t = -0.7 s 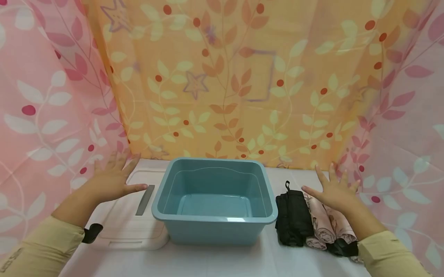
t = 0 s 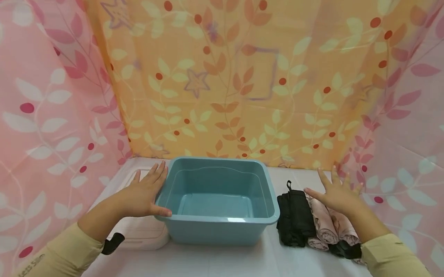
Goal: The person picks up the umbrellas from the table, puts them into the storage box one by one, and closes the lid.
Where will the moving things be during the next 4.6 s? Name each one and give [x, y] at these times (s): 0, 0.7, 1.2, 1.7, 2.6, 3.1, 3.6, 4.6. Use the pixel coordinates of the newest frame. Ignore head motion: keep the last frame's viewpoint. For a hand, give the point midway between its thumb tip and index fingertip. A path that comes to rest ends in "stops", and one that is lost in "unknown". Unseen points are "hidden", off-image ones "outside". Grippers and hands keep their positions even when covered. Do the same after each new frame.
pink folded umbrella with black trim: [343, 223] [343, 223] [343, 223] [343, 222] [343, 219] [346, 200] [331, 179] hidden
left hand: [167, 191] [172, 200] unknown
right hand: [313, 180] [324, 178] [346, 192] unknown

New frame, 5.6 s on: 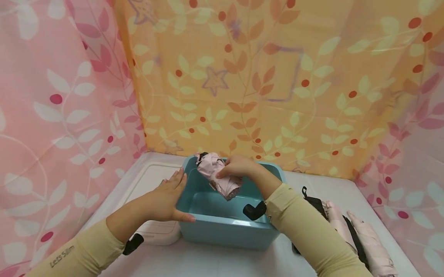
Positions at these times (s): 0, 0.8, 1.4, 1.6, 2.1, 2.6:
pink folded umbrella with black trim: [219, 175] [207, 178] [204, 200] stops
right hand: [222, 177] [208, 181] [205, 176] [206, 173] [210, 171] [225, 162]

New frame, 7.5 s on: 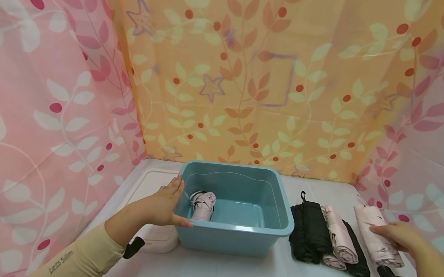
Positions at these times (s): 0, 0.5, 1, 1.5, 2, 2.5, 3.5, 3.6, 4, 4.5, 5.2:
pale pink folded umbrella: hidden [360, 204] [331, 184] [292, 176] [258, 178] [239, 183] [230, 193] [229, 210] stops

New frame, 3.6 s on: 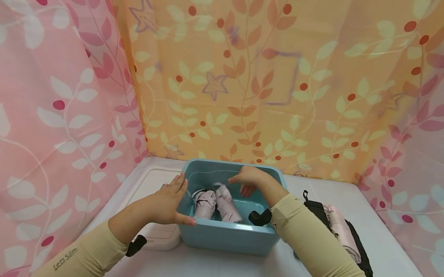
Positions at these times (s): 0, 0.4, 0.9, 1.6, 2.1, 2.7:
right hand: [231, 185] [232, 179] [231, 176] [258, 164] [290, 167] [324, 186]

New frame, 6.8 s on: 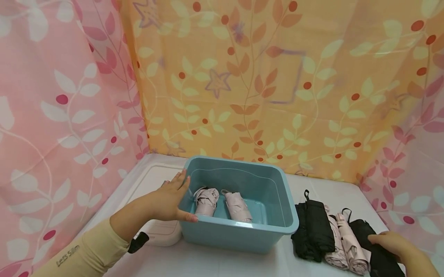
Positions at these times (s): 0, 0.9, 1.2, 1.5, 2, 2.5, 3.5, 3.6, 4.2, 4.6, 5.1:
black folded umbrella: hidden hidden hidden hidden [334, 182] [292, 170] [241, 181] [240, 182] [233, 193] [220, 206] [220, 206]

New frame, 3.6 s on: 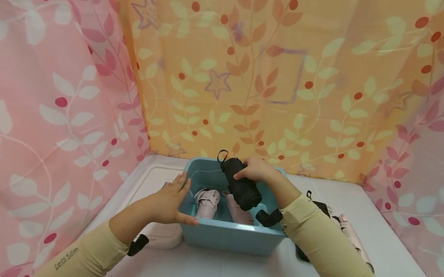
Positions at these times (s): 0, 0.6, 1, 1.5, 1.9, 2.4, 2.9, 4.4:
black folded umbrella: [241, 184] [234, 195] [221, 208] stops
right hand: [236, 176] [232, 181] [232, 177] [232, 176] [240, 168] [276, 162] [308, 174] unknown

